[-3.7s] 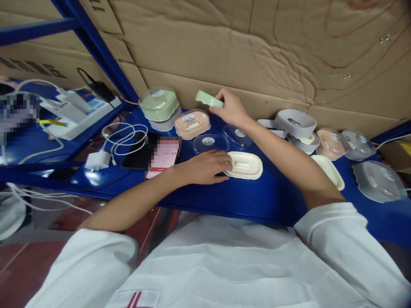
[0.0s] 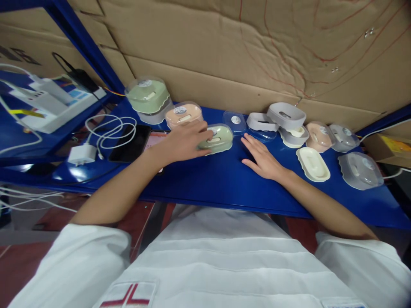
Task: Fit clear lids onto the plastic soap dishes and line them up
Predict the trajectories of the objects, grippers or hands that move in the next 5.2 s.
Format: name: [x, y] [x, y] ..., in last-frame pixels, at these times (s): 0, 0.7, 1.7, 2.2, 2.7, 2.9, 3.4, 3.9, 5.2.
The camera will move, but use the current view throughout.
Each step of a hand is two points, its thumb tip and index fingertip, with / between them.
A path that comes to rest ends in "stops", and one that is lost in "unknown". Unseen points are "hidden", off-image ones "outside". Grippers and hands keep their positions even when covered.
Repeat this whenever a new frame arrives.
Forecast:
green soap dish: [216, 139] [216, 131] [217, 117] stops
clear lid with sticker: [216, 135] [216, 128] [216, 114] stops
clear lid with sticker: [234, 122] [241, 124] [227, 149] [215, 142] [201, 138] stops
clear lid with sticker: [263, 133] hidden hidden [257, 146] [268, 147] [272, 147] stops
gray soap dish: [263, 122] [263, 122] [262, 129] [240, 152] [248, 153] [239, 157] [243, 167] [225, 120] [237, 162]
cream soap dish base: [297, 132] [297, 132] [297, 132] [297, 132] [278, 124] [276, 128] [283, 125] [245, 174] [239, 179]
left hand: [211, 150]/[209, 142] [215, 142]/[212, 133] [223, 168]/[227, 157] [210, 153]/[217, 148] [222, 169]/[233, 163] [222, 165]/[227, 162] [228, 169]/[230, 168] [212, 134]/[214, 129] [230, 176]/[231, 173]
right hand: [242, 163]/[240, 138] [238, 155]/[234, 141] [257, 138]/[253, 129] [236, 172]/[224, 161] [264, 138]/[257, 129] [270, 137]/[277, 120] [292, 122]/[290, 116] [252, 175]/[249, 171] [244, 181]/[237, 164]

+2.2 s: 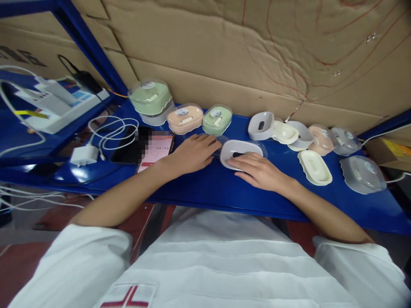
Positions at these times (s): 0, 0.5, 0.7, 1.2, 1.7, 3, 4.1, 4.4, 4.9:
clear lid with sticker: [216, 144] [202, 140] [202, 140] [202, 140] [202, 140] [202, 140] [215, 140] [236, 152] [230, 151]
clear lid with sticker: [258, 149] [269, 149] [273, 149] stops
gray soap dish: [241, 155] [249, 155] [240, 160] [243, 170] [226, 123] [238, 165] [241, 157] [237, 158] [230, 157]
cream soap dish base: [284, 132] [279, 126] [277, 130] [284, 127] [245, 176] [239, 182] hidden hidden hidden
left hand: [211, 155]/[218, 150] [223, 171]/[234, 165] [223, 167]/[227, 164] [229, 171]/[231, 170] [213, 136]/[215, 131] [230, 178]/[232, 176] [215, 148]/[216, 138] [228, 162]/[230, 149] [225, 164]/[229, 152]
right hand: [237, 174]/[225, 163] [265, 141]/[258, 131] [271, 139]/[278, 122] [293, 124]/[291, 118] [253, 177]/[250, 173] [245, 183]/[238, 166] [245, 172]/[237, 153] [241, 171]/[248, 138] [242, 172]/[239, 146]

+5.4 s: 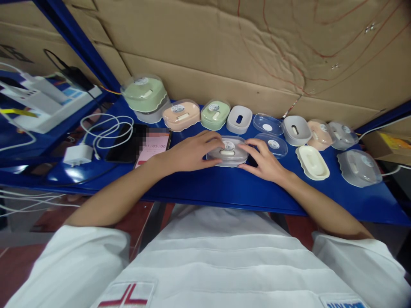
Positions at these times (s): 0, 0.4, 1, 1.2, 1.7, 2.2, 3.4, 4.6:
clear lid with sticker: [228, 148] [227, 148] [218, 139] [208, 134] [199, 131] stops
clear lid with sticker: [271, 145] [271, 145] [265, 143] [264, 144] [241, 151] [241, 153] [253, 140] [261, 140]
gray soap dish: [228, 153] [227, 153] [218, 144] [208, 138] [199, 135] stops
gray soap dish: [240, 119] [240, 119] [240, 119] [240, 119] [240, 119] [240, 119] [240, 119] [235, 155]
gray soap dish: [297, 130] [297, 130] [297, 130] [297, 130] [296, 126] [279, 119] stops
cream soap dish base: hidden hidden hidden hidden hidden [288, 137] [234, 157] [234, 172]
left hand: [220, 161]/[224, 149] [218, 161]/[224, 150] [206, 152]/[210, 140] [201, 146]/[205, 135] [221, 165]/[234, 161] [223, 168]/[232, 164] [223, 170]/[228, 171] [223, 167]/[229, 161]
right hand: [240, 167]/[236, 146] [240, 167]/[234, 142] [251, 149]/[251, 136] [254, 147]/[255, 142] [280, 138]/[286, 129] [293, 125]/[292, 125] [253, 150]/[250, 143] [249, 175]/[243, 163]

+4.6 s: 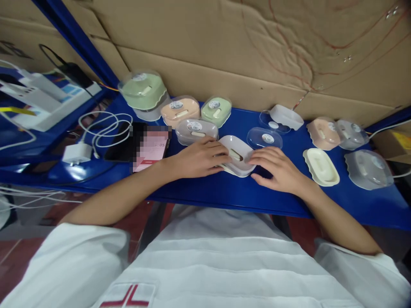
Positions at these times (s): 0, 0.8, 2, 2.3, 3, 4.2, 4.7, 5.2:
clear lid with sticker: [265, 139] [264, 140] [236, 152] [236, 153] [246, 137] [242, 127] stops
gray soap dish: [236, 155] [234, 158] [236, 157] [236, 157] [246, 142] [242, 131] stops
gray soap dish: [286, 117] [286, 117] [286, 117] [286, 117] [286, 117] [249, 171] [241, 155] [245, 144]
cream soap dish base: [321, 167] [321, 167] [321, 167] [321, 167] [321, 167] [321, 167] [286, 154] [264, 165]
left hand: [224, 166]/[230, 161] [222, 166]/[228, 165] [226, 166]/[230, 158] [225, 166]/[229, 158] [226, 170]/[241, 152] [230, 173]/[228, 169] [226, 162]/[228, 158] [229, 159]/[230, 153]
right hand: [251, 175]/[245, 163] [259, 153]/[254, 140] [249, 168]/[232, 159] [250, 166]/[232, 160] [270, 138]/[268, 133] [271, 152]/[266, 148] [270, 163]/[264, 154] [270, 160]/[263, 154]

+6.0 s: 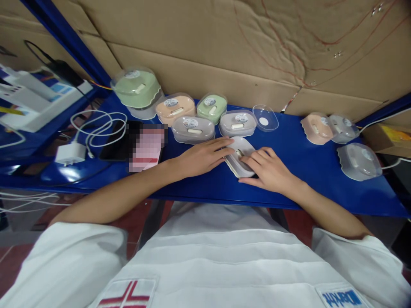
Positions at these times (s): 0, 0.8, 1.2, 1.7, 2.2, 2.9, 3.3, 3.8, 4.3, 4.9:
clear lid with sticker: [265, 118] [265, 118] [265, 118] [274, 124] [269, 134] [238, 152] [242, 150] [238, 148] [283, 128] [264, 113]
gray soap dish: [242, 157] [234, 153] [233, 153] [234, 156] [234, 156] [238, 157] [241, 155] [238, 152] [283, 132] [264, 117]
left hand: [225, 159]/[233, 154] [223, 164]/[224, 158] [224, 164]/[223, 158] [223, 165]/[224, 162] [222, 165]/[224, 163] [221, 163]/[228, 153] [223, 162]/[230, 153] [221, 159]/[230, 151] [214, 140]/[210, 141] [219, 150]/[216, 150]
right hand: [239, 182]/[238, 161] [245, 166]/[236, 157] [248, 161]/[240, 151] [279, 126]/[277, 126] [267, 144]/[270, 126] [241, 171]/[233, 149] [242, 170]/[238, 144] [243, 164]/[239, 142] [284, 139]/[286, 125] [302, 137]/[319, 127]

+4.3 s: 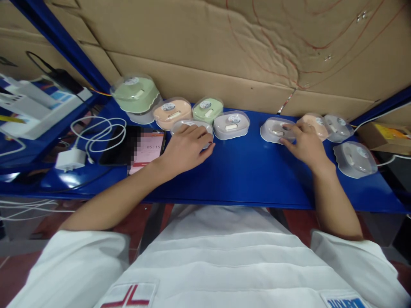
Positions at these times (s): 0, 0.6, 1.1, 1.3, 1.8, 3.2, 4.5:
clear lid with sticker: [192, 127] [192, 127] [192, 127] [192, 127] [198, 133] [191, 132] [191, 132]
clear lid with sticker: [231, 122] [231, 122] [231, 122] [231, 122] [231, 122] [231, 122] [237, 115]
clear lid with sticker: [277, 128] [258, 114] [258, 114] [258, 114] [258, 114] [254, 111] [269, 114]
gray soap dish: [192, 132] [192, 132] [192, 132] [192, 132] [202, 142] [213, 149] [213, 150]
gray soap dish: [277, 133] [258, 119] [258, 119] [258, 119] [258, 119] [254, 115] [269, 118]
peach soap dish: [315, 127] [307, 133] [265, 152] [265, 152] [256, 151] [279, 146] [279, 146]
clear lid with sticker: [316, 123] [309, 128] [274, 140] [272, 132] [272, 135] hidden hidden
left hand: [212, 143]/[208, 143] [217, 152]/[214, 152] [221, 160]/[222, 157] [215, 152]/[219, 150] [204, 137]/[205, 133] [216, 159]/[219, 152] [216, 160]/[219, 152]
right hand: [281, 139]/[282, 125] [299, 137]/[315, 126] [278, 148]/[274, 139] [279, 142]/[273, 138] [259, 159]/[251, 152] [243, 117]/[238, 114] [238, 133]/[229, 127]

